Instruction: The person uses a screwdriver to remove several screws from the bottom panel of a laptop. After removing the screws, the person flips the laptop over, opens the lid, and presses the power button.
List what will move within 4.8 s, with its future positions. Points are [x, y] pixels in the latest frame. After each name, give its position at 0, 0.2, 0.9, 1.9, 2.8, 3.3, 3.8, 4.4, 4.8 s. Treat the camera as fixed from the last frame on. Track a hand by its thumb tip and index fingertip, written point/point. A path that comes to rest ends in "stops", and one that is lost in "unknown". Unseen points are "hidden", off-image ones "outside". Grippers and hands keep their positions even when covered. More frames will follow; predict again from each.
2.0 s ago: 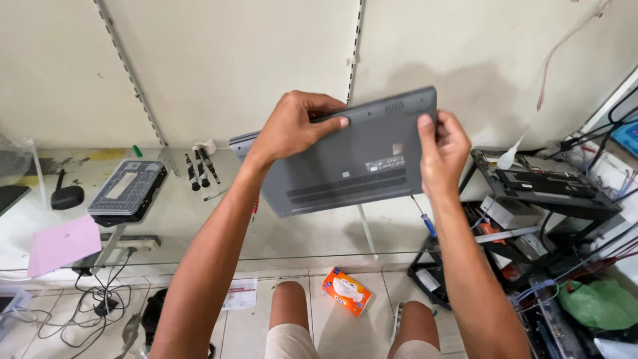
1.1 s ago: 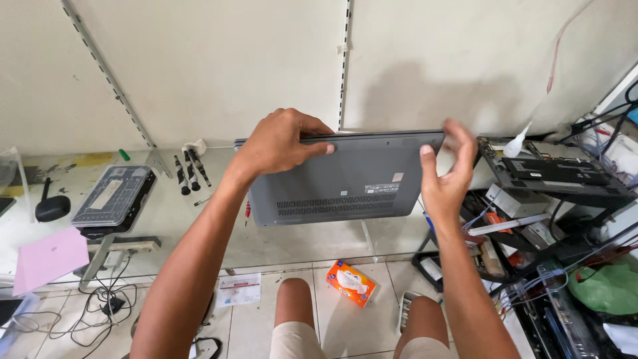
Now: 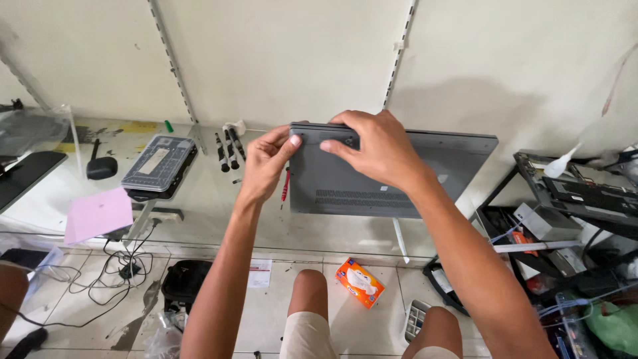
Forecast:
gray laptop: [387, 173] [383, 172] [380, 131] [414, 154] [415, 147] [425, 149] [388, 195] [369, 201] [367, 205]
left hand: [302, 138]/[304, 122] [297, 137]/[300, 123] [365, 98]/[370, 74] [414, 136]/[420, 110] [342, 175]/[343, 151] [337, 128]/[322, 102] [333, 159]/[316, 152] [326, 156]/[302, 159] [322, 163]/[300, 165]
right hand: [328, 145]/[329, 128] [311, 142]/[319, 132] [434, 88]/[435, 80] [429, 141]/[451, 111] [464, 136]/[476, 119] [522, 142]/[524, 146] [461, 180]/[463, 183] [436, 188]/[440, 197] [429, 189]/[439, 200]

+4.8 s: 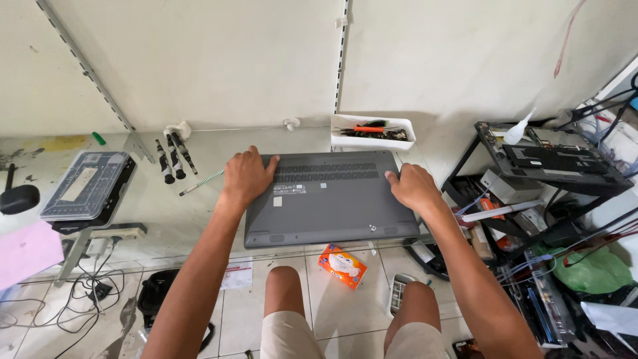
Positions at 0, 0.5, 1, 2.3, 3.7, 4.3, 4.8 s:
blue-handled screwdriver: hidden [419, 190] [406, 176] [398, 167] [318, 113] [265, 112] [257, 114]
left hand: [278, 160]/[255, 164] [286, 148]/[262, 146] [374, 164]/[380, 149] [373, 151]/[375, 154] [263, 131]/[267, 131] [251, 153]/[257, 151] [248, 158]/[258, 155]
right hand: [391, 174]/[403, 183] [415, 202]/[426, 201] [405, 182]/[406, 179] [408, 183]/[395, 183] [351, 98]/[352, 96] [273, 88]/[276, 90] [261, 94]/[263, 93]

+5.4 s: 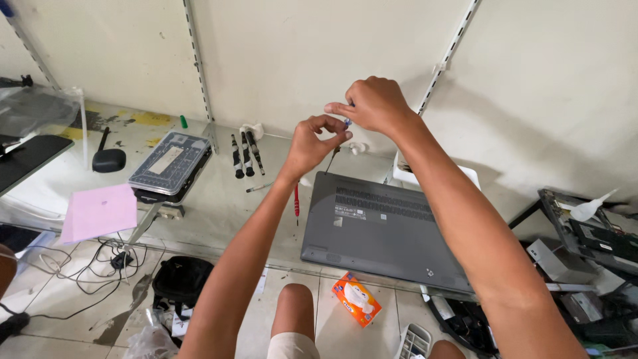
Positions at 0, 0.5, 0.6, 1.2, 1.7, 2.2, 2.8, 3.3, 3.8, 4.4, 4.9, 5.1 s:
blue-handled screwdriver: [341, 136] [342, 130] [340, 130] [341, 131] [339, 132] [343, 126] [373, 123] [382, 140] [395, 164] [407, 172] [467, 186] [456, 189]
left hand: [348, 135]/[346, 130] [344, 131]/[345, 130] [338, 129]/[345, 130] [343, 134]/[343, 132] [340, 133]/[346, 130] [337, 157]/[342, 145] [348, 151]/[346, 140] [351, 155]/[355, 154] [336, 134]/[339, 137] [345, 141]/[350, 141] [357, 178]/[371, 167] [362, 187]/[379, 186]
right hand: [332, 107]/[363, 118] [337, 102]/[364, 113] [340, 115]/[343, 99] [339, 104]/[362, 112] [337, 112]/[349, 115] [340, 113]/[355, 119] [375, 114]/[385, 121] [388, 128]/[389, 140] [423, 167]/[419, 171] [424, 184]/[429, 180] [488, 184]/[494, 187] [475, 181]/[480, 183]

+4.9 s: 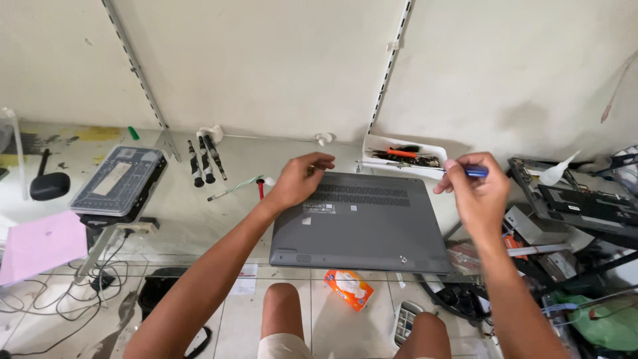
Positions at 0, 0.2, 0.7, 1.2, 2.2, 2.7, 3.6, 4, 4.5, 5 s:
blue-handled screwdriver: [429, 168] [418, 172] [405, 168] [372, 145] [371, 140] [368, 142] [366, 142] [383, 129] [406, 150] [409, 157]
left hand: [321, 171]/[334, 158] [326, 181]/[344, 177] [325, 185]/[343, 183] [371, 155]/[370, 143] [374, 144]/[378, 140] [369, 143]/[376, 146] [372, 153]/[375, 141] [365, 167]/[371, 153] [376, 167]/[377, 157] [368, 154]/[370, 153]
right hand: [448, 163]/[454, 166] [436, 161]/[441, 163] [420, 156]/[425, 158] [363, 126]/[387, 123] [362, 114]/[389, 123] [363, 120]/[384, 124] [367, 121]/[384, 124] [375, 120]/[391, 123] [414, 134]/[428, 155] [415, 145]/[417, 160]

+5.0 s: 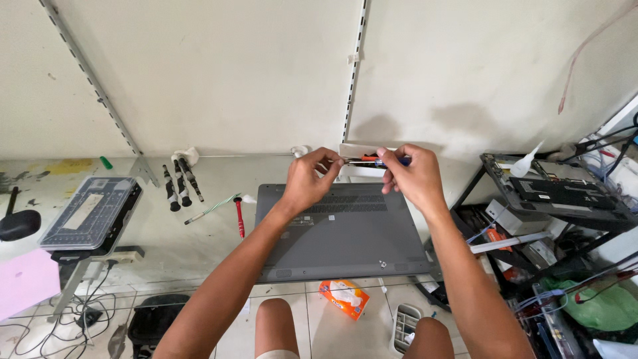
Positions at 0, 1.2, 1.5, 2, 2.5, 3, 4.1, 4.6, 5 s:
blue-handled screwdriver: [377, 163] [374, 184] [377, 187] [407, 184] [446, 160] [436, 163] [407, 146] stops
left hand: [338, 163]/[339, 162] [319, 142]/[326, 147] [321, 144]/[327, 148] [326, 146]/[342, 147] [345, 193]/[348, 188] stops
right hand: [380, 151]/[384, 165] [397, 199]/[398, 199] [391, 203]/[400, 199] [430, 193]/[435, 192] [465, 146]/[466, 152] [451, 149]/[452, 155] [397, 128]/[435, 131] [396, 127]/[422, 128] [395, 120]/[429, 124]

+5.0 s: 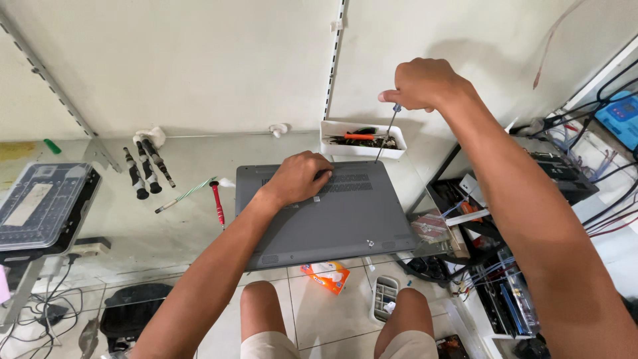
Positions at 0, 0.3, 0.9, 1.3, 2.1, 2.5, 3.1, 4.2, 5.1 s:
blue-handled screwdriver: [392, 121] [389, 121] [387, 120] [391, 121] [391, 121] [390, 121] [392, 120] [454, 173] [442, 219]
left hand: [328, 172]/[330, 173] [328, 173]/[330, 173] [327, 176]/[330, 172] [327, 176]/[329, 173] [328, 176]/[330, 172] [329, 178]/[330, 175] [330, 178]/[329, 176] [405, 179]/[411, 175] [387, 167]/[393, 169]
right hand: [382, 96]/[418, 101] [379, 99]/[417, 105] [387, 107]/[406, 106] [391, 101]/[408, 109] [390, 111]/[409, 112] [393, 110]/[412, 112] [388, 105]/[408, 109] [467, 166]/[471, 177] [465, 237]/[458, 244]

